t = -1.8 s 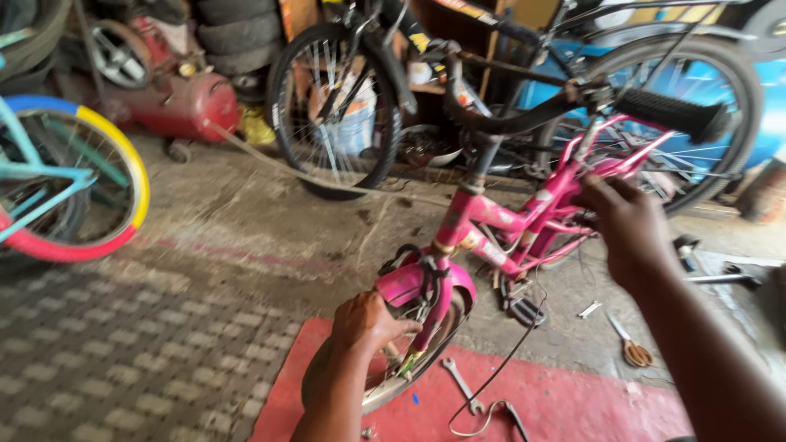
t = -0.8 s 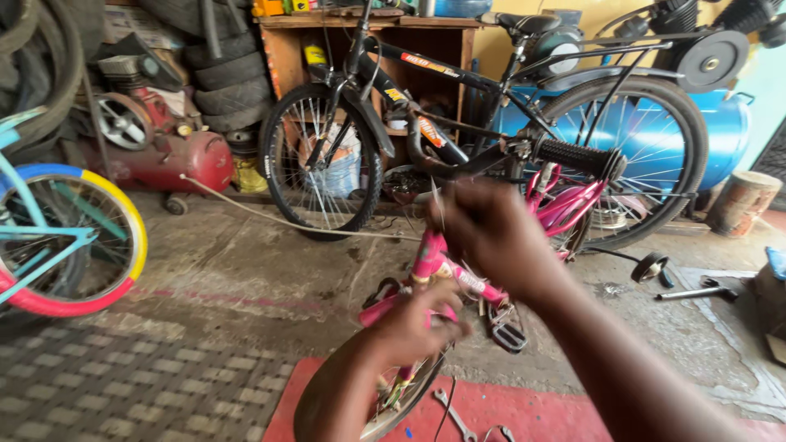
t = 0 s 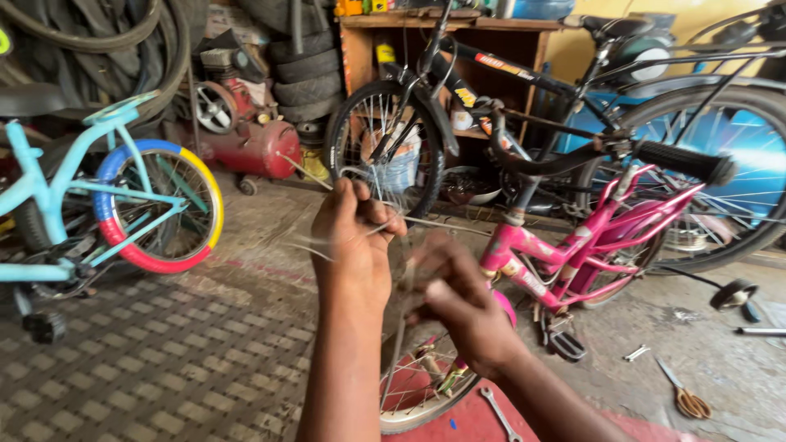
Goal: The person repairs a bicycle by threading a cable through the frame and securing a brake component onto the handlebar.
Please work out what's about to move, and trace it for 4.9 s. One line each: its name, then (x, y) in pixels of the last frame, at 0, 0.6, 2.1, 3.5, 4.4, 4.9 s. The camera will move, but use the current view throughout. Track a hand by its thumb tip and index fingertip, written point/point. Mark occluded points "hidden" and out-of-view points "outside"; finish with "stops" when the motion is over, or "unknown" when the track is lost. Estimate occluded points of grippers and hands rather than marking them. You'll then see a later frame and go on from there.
thin brake cable: (398, 331) (330, 213) (380, 252) (395, 244) (281, 310) (305, 331)
black brake lever: (451, 370) (379, 333) (395, 257) (416, 238) (420, 242) (406, 227)
left hand: (340, 181)/(362, 197) (355, 221)/(369, 233) (384, 260)/(381, 231) (386, 257)/(388, 251) (388, 251)/(398, 246) (393, 247)/(392, 245)
right hand: (420, 291)/(413, 271) (385, 166)/(374, 172) (414, 260)/(410, 248) (430, 242)/(437, 243) (432, 248)/(435, 249) (414, 238)/(412, 253)

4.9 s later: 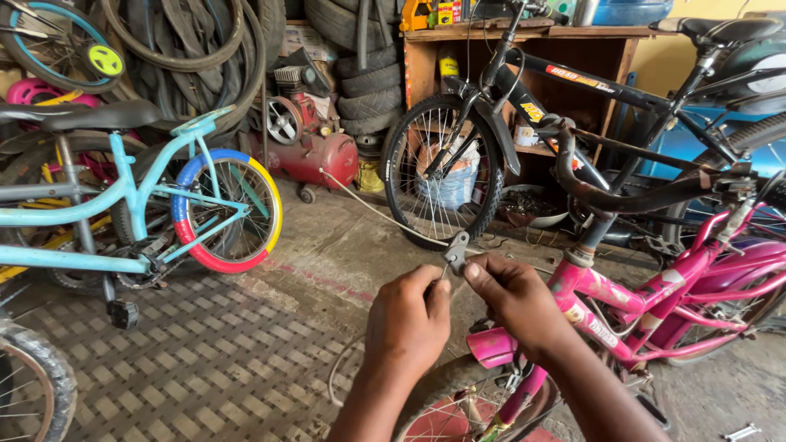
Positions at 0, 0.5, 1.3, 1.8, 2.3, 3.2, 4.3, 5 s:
small pink bicycle: (620, 307) (620, 307) (620, 307) (620, 307) (620, 307) (620, 307) (611, 294) (613, 295)
thin brake cable: (336, 366) (331, 333) (353, 252) (335, 367) stops
black brake lever: (459, 253) (458, 281) (463, 302) (311, 368) hidden hidden hidden hidden
left hand: (440, 281)/(440, 278) (393, 258)/(397, 248) (315, 234)/(303, 212) (303, 361)/(302, 351) outside/(280, 431) (749, 235)/(713, 156) (536, 363)/(498, 292) (553, 311)/(561, 295)
right hand: (465, 270)/(463, 286) (474, 297)/(467, 282) (483, 319)/(482, 302) (343, 382)/(333, 344) (451, 300)/(448, 281) (670, 300)/(668, 289) (557, 308)/(557, 306) (614, 342)/(615, 345)

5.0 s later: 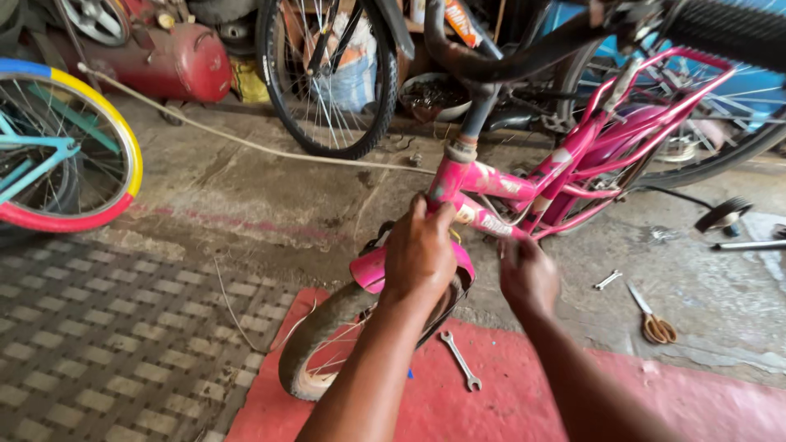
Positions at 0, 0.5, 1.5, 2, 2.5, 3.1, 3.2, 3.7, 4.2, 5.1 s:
small pink bicycle: (506, 199) (500, 201) (522, 197) (519, 199) (493, 201) (510, 193) (509, 197) (501, 187) (495, 190) (498, 194)
scissors with yellow-brown handles: (651, 319) (651, 319) (651, 319) (650, 314) (626, 238) (523, 311) (494, 277) (499, 235) (517, 229) (474, 287)
left hand: (444, 231)/(451, 211) (457, 241)/(449, 222) (540, 249)/(531, 231) (542, 254)/(531, 238) (526, 233)/(508, 228) (468, 232)/(450, 206) (459, 228)/(466, 219) (426, 193)/(419, 191) (461, 228)/(427, 210) (424, 230)/(411, 235)
right hand: (510, 244)/(511, 246) (464, 374)/(477, 373) (624, 334)/(636, 321) (624, 331)/(622, 336) (621, 240)/(620, 238) (516, 298)/(518, 268) (499, 297)/(502, 267) (503, 265)/(507, 257) (509, 276)/(519, 266) (474, 323)/(490, 308)

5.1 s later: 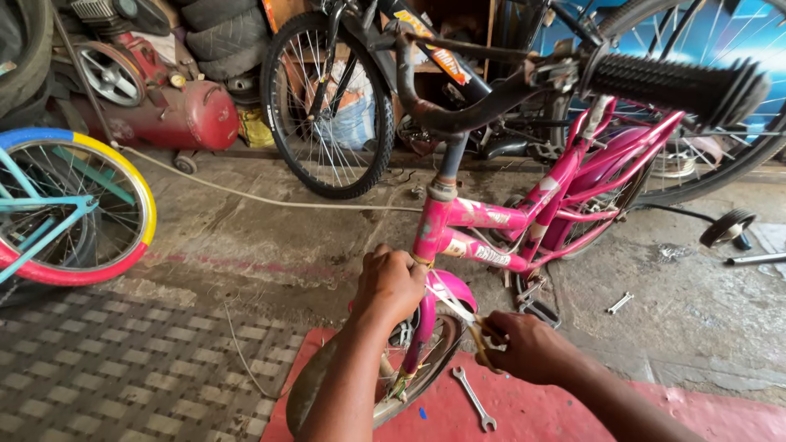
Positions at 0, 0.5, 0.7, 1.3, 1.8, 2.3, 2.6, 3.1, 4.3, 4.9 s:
scissors with yellow-brown handles: (472, 323) (479, 317) (477, 316) (461, 310) (460, 308) (449, 220) (452, 295) (456, 307) (460, 297) (460, 295)
left hand: (423, 269)/(412, 273) (417, 260)/(403, 260) (422, 253)/(408, 252) (411, 249)/(408, 233) (411, 251)/(408, 238) (414, 269)/(413, 255) (412, 260)/(412, 245) (414, 259)/(406, 250) (406, 259)/(415, 252) (408, 262)/(419, 257)
right hand: (478, 357)/(494, 341) (496, 350)/(500, 324) (494, 352)/(497, 325) (477, 340)/(477, 315) (471, 342)/(475, 306) (455, 260)/(466, 233) (462, 329)/(468, 296) (464, 340)/(469, 309) (468, 314)/(484, 302) (465, 307)/(484, 298)

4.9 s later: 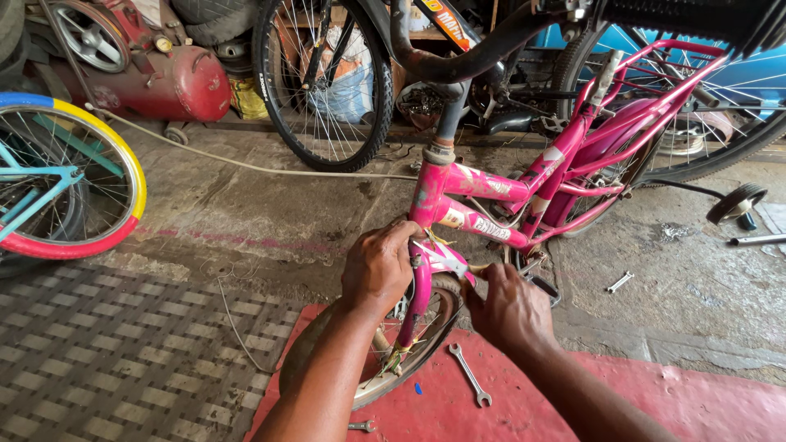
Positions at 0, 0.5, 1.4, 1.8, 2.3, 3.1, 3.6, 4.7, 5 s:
small pink bicycle: (494, 199) (498, 203) (496, 195) (490, 196) (494, 198) (480, 201) (465, 195) (473, 200) (487, 207)
scissors with yellow-brown handles: (459, 270) (446, 259) (472, 265) (468, 287) (461, 278) (459, 255) (459, 213) hidden hidden
left hand: (406, 234)/(418, 230) (408, 225)/(401, 209) (411, 217)/(414, 211) (408, 224)/(409, 220) (408, 235)/(407, 229) (402, 243)/(401, 241) (400, 232)/(400, 231) (435, 235)/(402, 199) (444, 238)/(425, 218)
right hand: (463, 282)/(484, 274) (449, 284)/(468, 263) (480, 299)/(489, 261) (480, 311)/(477, 299) (470, 305)/(474, 290) (473, 268)/(452, 264) (461, 212)/(468, 221) (560, 328)/(564, 327) (499, 203)/(513, 171)

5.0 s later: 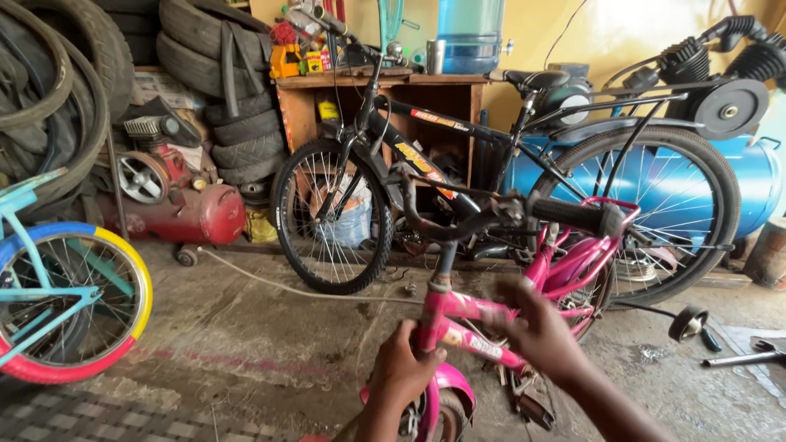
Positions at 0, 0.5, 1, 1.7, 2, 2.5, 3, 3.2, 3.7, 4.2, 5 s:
small pink bicycle: (479, 322) (493, 325) (527, 333) (556, 332) (546, 329) (542, 331) (541, 328) (541, 327) (525, 318) (504, 308) (486, 308)
left hand: (442, 352)/(423, 331) (448, 352)/(437, 332) (570, 263)/(555, 211) (556, 228)/(553, 222) (567, 217)/(579, 205) (554, 235)/(557, 228) (603, 223)/(595, 219) (593, 212)/(598, 209) (533, 188)/(532, 195) (493, 241)/(496, 244) (461, 283)/(466, 282)
right hand: (489, 319)/(499, 289) (494, 238)/(480, 241) (534, 290)/(524, 268) (660, 271)/(625, 246) (654, 266)/(621, 244) (654, 269)/(619, 247) (591, 273)/(584, 258) (566, 319)/(564, 325) (508, 440)/outside (615, 412)/(614, 411) (607, 409)/(610, 407)

